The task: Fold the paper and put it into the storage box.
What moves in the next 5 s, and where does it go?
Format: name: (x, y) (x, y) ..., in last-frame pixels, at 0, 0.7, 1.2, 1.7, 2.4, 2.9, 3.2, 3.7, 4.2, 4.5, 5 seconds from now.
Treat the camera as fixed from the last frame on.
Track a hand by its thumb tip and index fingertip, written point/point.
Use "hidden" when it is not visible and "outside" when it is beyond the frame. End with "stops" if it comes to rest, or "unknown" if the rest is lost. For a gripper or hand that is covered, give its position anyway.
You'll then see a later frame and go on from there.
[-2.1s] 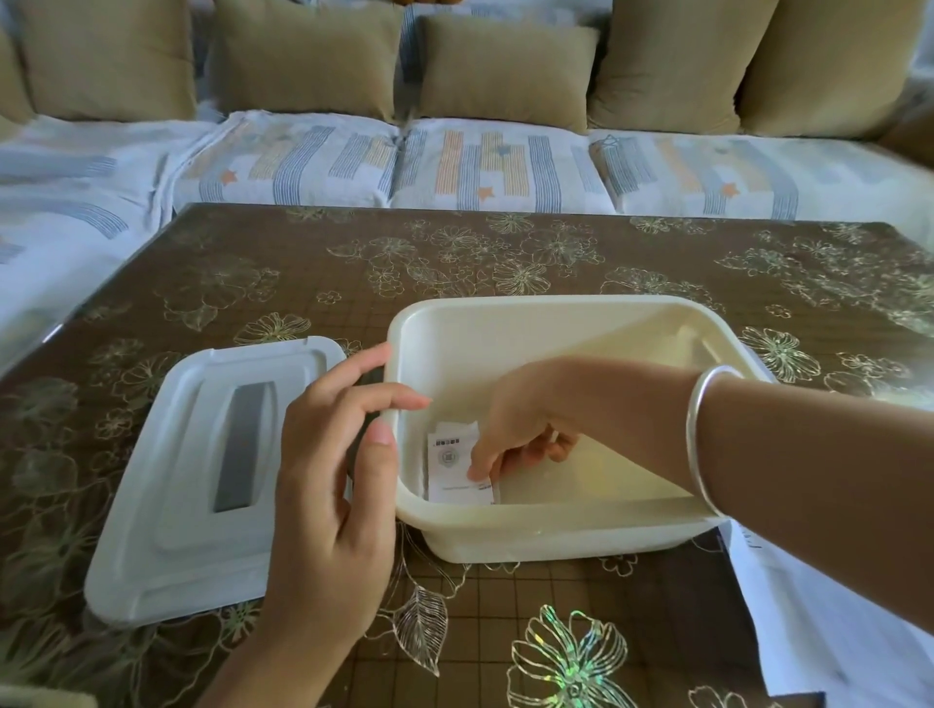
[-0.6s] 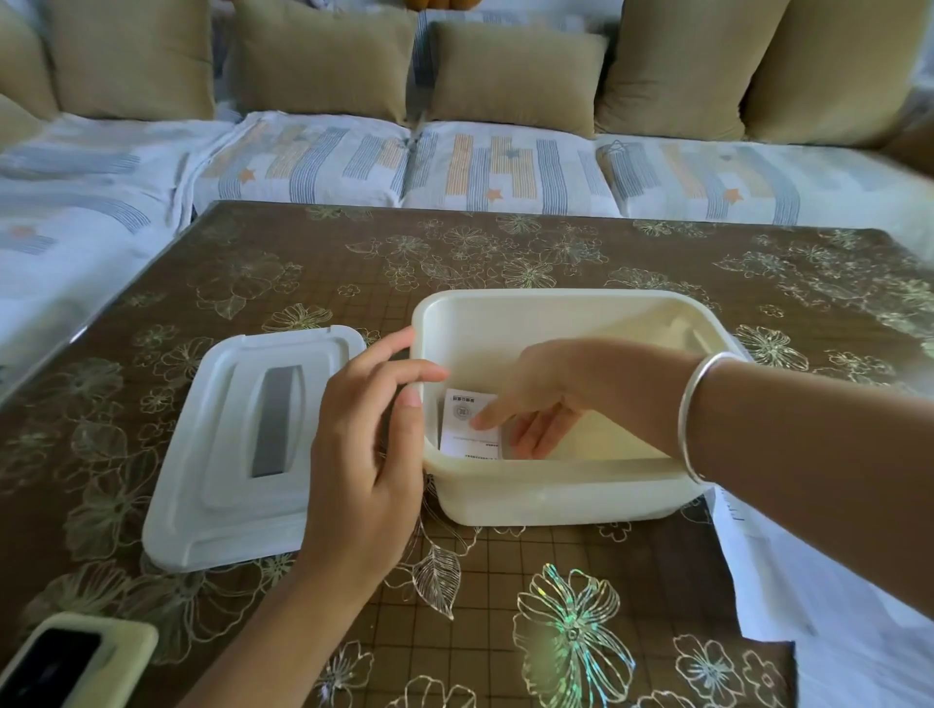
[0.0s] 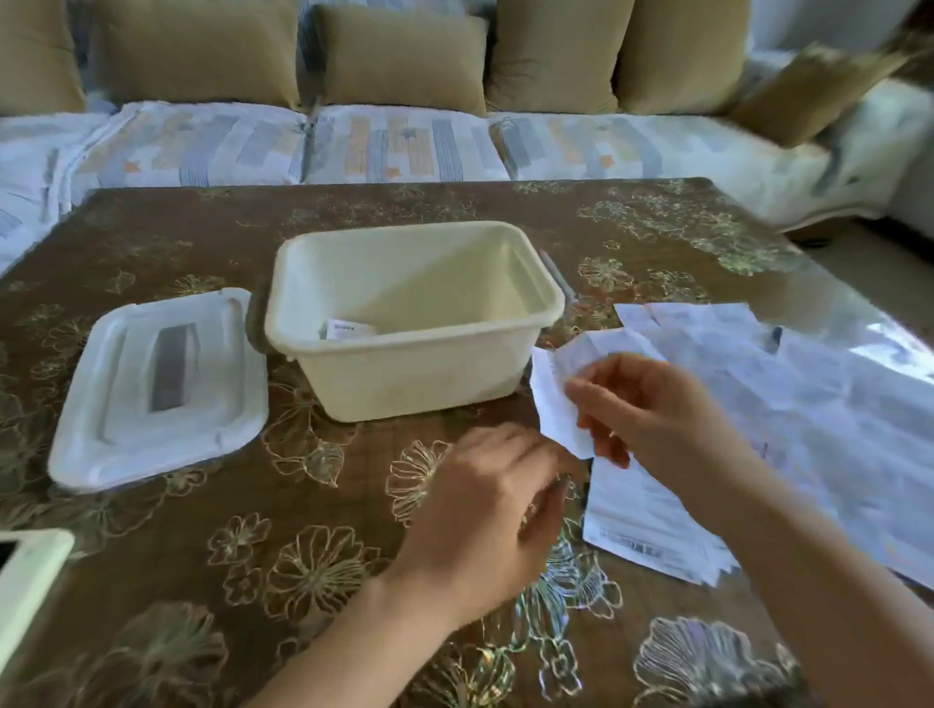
white leaflet with blank back: (647, 523) (579, 536) (471, 593) (474, 578) (484, 576) (476, 579) (460, 577) (479, 555) (478, 578) (475, 572) (470, 571)
left hand: (560, 477)/(576, 467) (587, 596)/(577, 609) (434, 604)/(435, 612) (455, 575)/(434, 561) (454, 577)/(448, 574) (441, 634)/(450, 565) (401, 590)/(444, 562) (427, 627)/(455, 556) (450, 639)/(449, 623) (450, 594)/(422, 616) (454, 596)/(425, 541)
right hand: (568, 387)/(575, 400) (626, 611)/(611, 574) (514, 609)/(524, 602) (516, 580)/(524, 558) (514, 575)/(516, 571) (507, 604)/(499, 578) (468, 626)/(469, 611) (531, 587)/(518, 591) (516, 625)/(504, 606) (504, 591)/(517, 590) (482, 575)/(515, 551)

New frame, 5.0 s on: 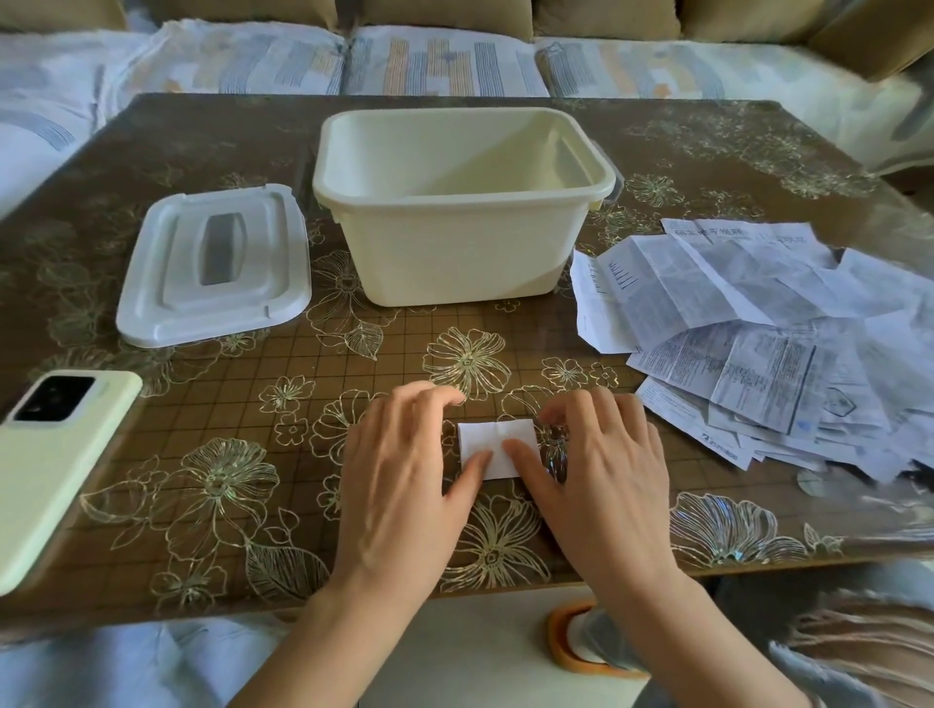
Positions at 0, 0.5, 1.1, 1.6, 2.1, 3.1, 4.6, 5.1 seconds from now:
cream plastic storage box: (463, 204) (463, 204) (463, 204) (463, 204) (441, 236) (461, 229) (464, 243) (455, 225)
white leaflet with blank back: (498, 448) (501, 452) (508, 453) (519, 350) (500, 126) (383, 299) (367, 258) (367, 258)
left hand: (484, 454)/(457, 405) (495, 448)/(472, 405) (520, 438)/(495, 394) (420, 256)/(392, 197) (430, 268)/(405, 254) (318, 159)/(327, 140) (297, 141)/(312, 125) (529, 311)/(559, 291)
right hand: (512, 434)/(545, 421) (490, 443)/(498, 410) (489, 455)/(509, 395) (521, 356)/(537, 356) (530, 133)/(517, 158) (392, 303)/(411, 311) (366, 211)/(399, 221) (606, 269)/(622, 301)

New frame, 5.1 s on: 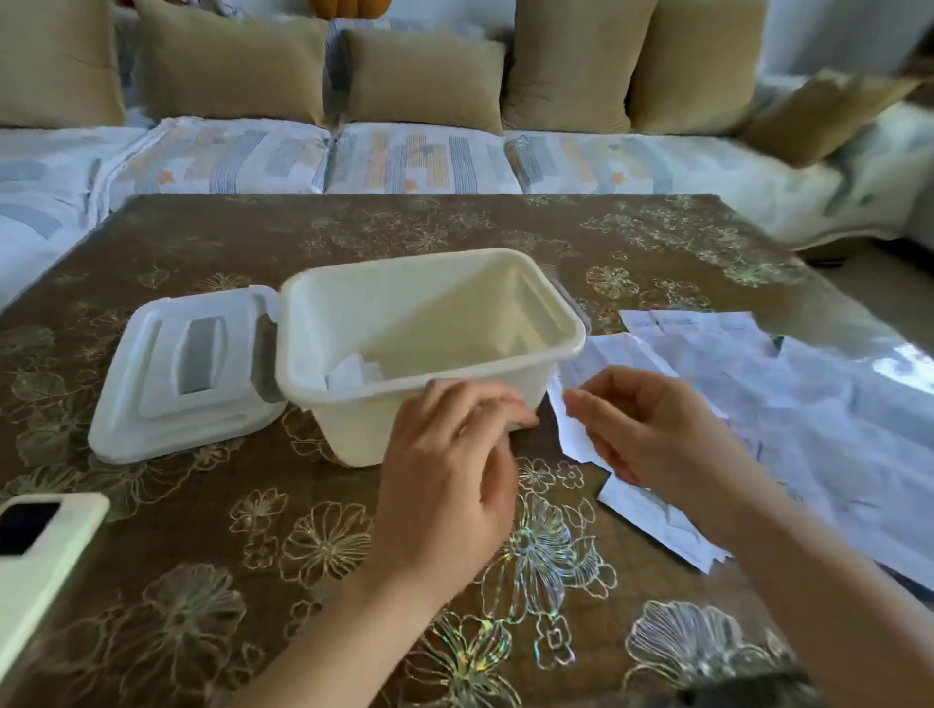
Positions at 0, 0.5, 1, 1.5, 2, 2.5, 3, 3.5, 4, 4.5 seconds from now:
densely printed leaflet: (710, 471) (710, 471) (623, 506) (530, 578) (509, 554) (498, 548) (498, 557) (493, 559) (482, 563) (503, 540)
left hand: (495, 434)/(522, 415) (468, 436)/(493, 423) (547, 550)/(575, 511) (485, 586)/(480, 533) (474, 584)/(483, 577) (473, 557)/(454, 543) (463, 572)/(449, 514) (457, 575)/(472, 526) (415, 564)/(476, 519) (433, 572)/(459, 523)
right hand: (563, 395)/(579, 425) (659, 507)/(670, 462) (618, 536)/(629, 557) (551, 561)/(525, 491) (630, 560)/(565, 498) (526, 560)/(555, 494) (532, 575)/(533, 502) (559, 583)/(517, 521) (483, 607)/(493, 574) (542, 561)/(531, 562)

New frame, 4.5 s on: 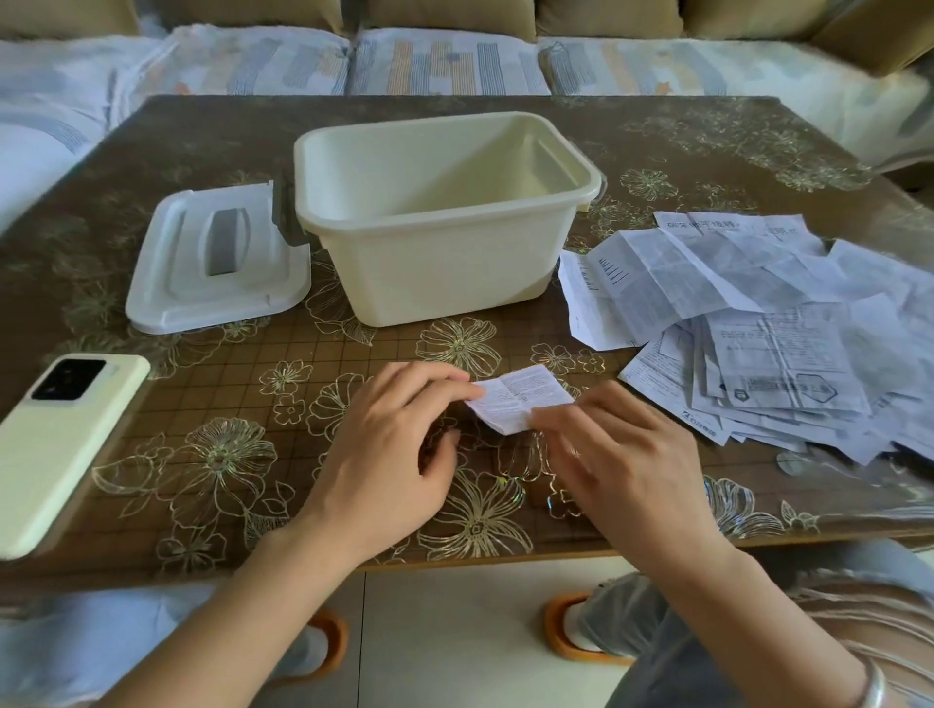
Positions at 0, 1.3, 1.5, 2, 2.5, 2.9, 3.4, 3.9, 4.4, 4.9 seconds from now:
cream plastic storage box: (445, 217) (445, 217) (445, 217) (445, 217) (445, 217) (448, 234) (461, 229) (456, 223) (451, 222) (437, 218)
densely printed leaflet: (517, 399) (515, 427) (515, 428) (516, 407) (498, 237) (386, 179) (373, 267) (373, 271) (372, 262) hidden
left hand: (448, 434)/(474, 390) (499, 433)/(482, 417) (510, 429)/(493, 413) (498, 405)/(493, 388) (425, 218)/(435, 216) (297, 148)/(311, 132) (306, 164)/(327, 153) (307, 164)/(328, 152) (308, 160)/(327, 154) (403, 155)/(436, 153)
right hand: (554, 420)/(544, 422) (520, 421)/(514, 368) (517, 426)/(514, 372) (518, 415)/(532, 397) (487, 224)/(515, 224) (396, 184)/(410, 183) (381, 267)/(396, 272) (376, 272)/(396, 272) (354, 234)/(397, 239) (466, 123)/(464, 139)

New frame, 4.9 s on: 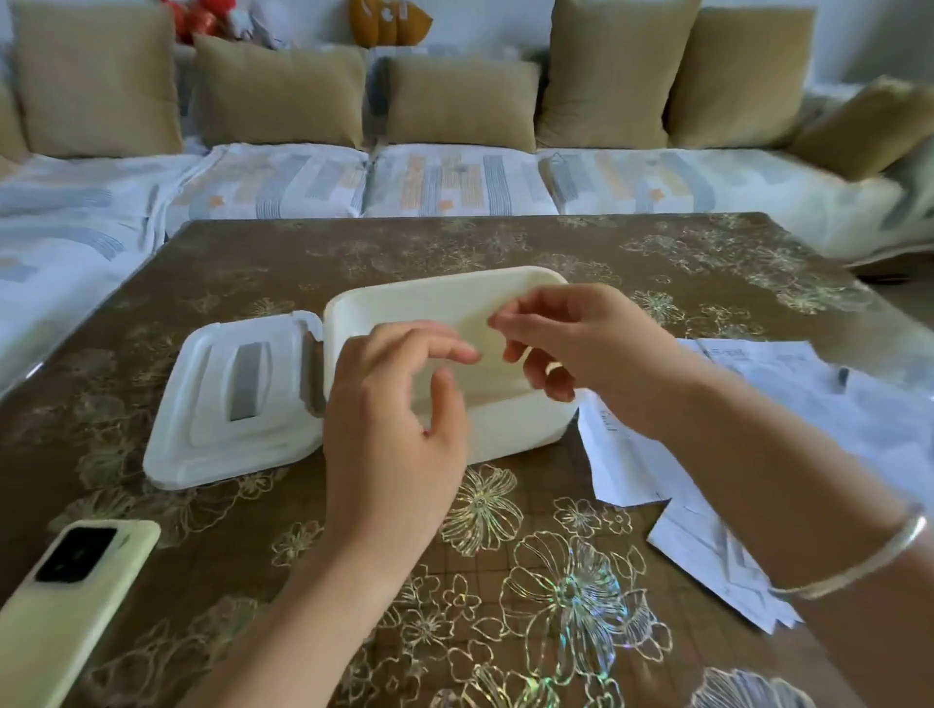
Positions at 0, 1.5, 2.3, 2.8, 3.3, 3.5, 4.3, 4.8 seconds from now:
leaflet with pentagon logo: hidden (630, 624) (601, 707) (597, 660) (597, 654) (590, 653) (579, 672) (582, 687)
left hand: (439, 361)/(471, 358) (504, 605)/(546, 567) (547, 667)/(532, 670) (548, 618)/(513, 632) (532, 618)/(549, 607) (592, 656)/(563, 616) (538, 666)/(549, 648) (553, 694)/(534, 652)
right hand: (497, 320)/(495, 333) (615, 694)/(591, 605) (600, 630)/(648, 686) (620, 630)/(632, 570) (635, 644)/(609, 602) (636, 660)/(600, 599) outside/(570, 665) (570, 649)/(597, 681)

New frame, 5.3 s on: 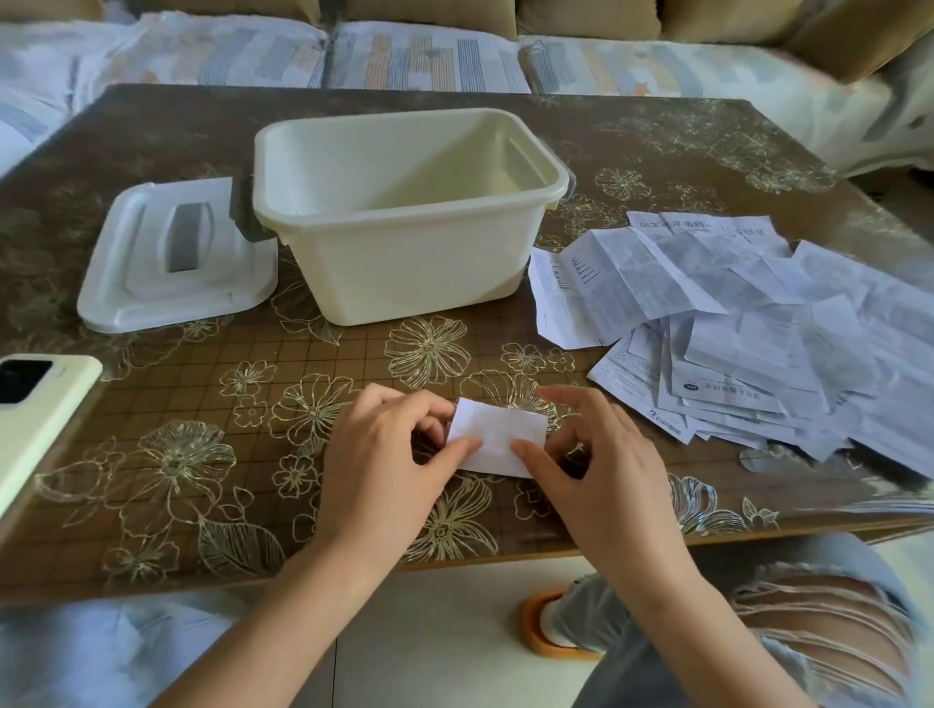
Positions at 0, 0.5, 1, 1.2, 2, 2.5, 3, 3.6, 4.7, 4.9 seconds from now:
cream plastic storage box: (409, 215) (409, 215) (409, 215) (409, 215) (409, 215) (409, 215) (409, 215) (409, 215) (418, 205) (428, 214)
leaflet with pentagon logo: (498, 438) (492, 440) (492, 441) (492, 442) (495, 446) (467, 394) (426, 418) (429, 424) (347, 251) (361, 274)
left hand: (479, 441)/(457, 425) (463, 443)/(462, 420) (466, 450)/(470, 418) (453, 444)/(473, 414) (454, 446)/(435, 372) (442, 409)/(456, 406) (402, 421)/(416, 410) (406, 415)/(409, 388) (314, 133)/(281, 202) (336, 161)/(298, 217)
right hand: (512, 443)/(536, 392) (516, 441)/(521, 430) (505, 450)/(516, 420) (530, 454)/(513, 415) (475, 437)/(494, 423) (473, 383)/(497, 399) (447, 410)/(446, 405) (466, 401)/(443, 412) (370, 247)/(371, 247) (386, 270)/(381, 277)

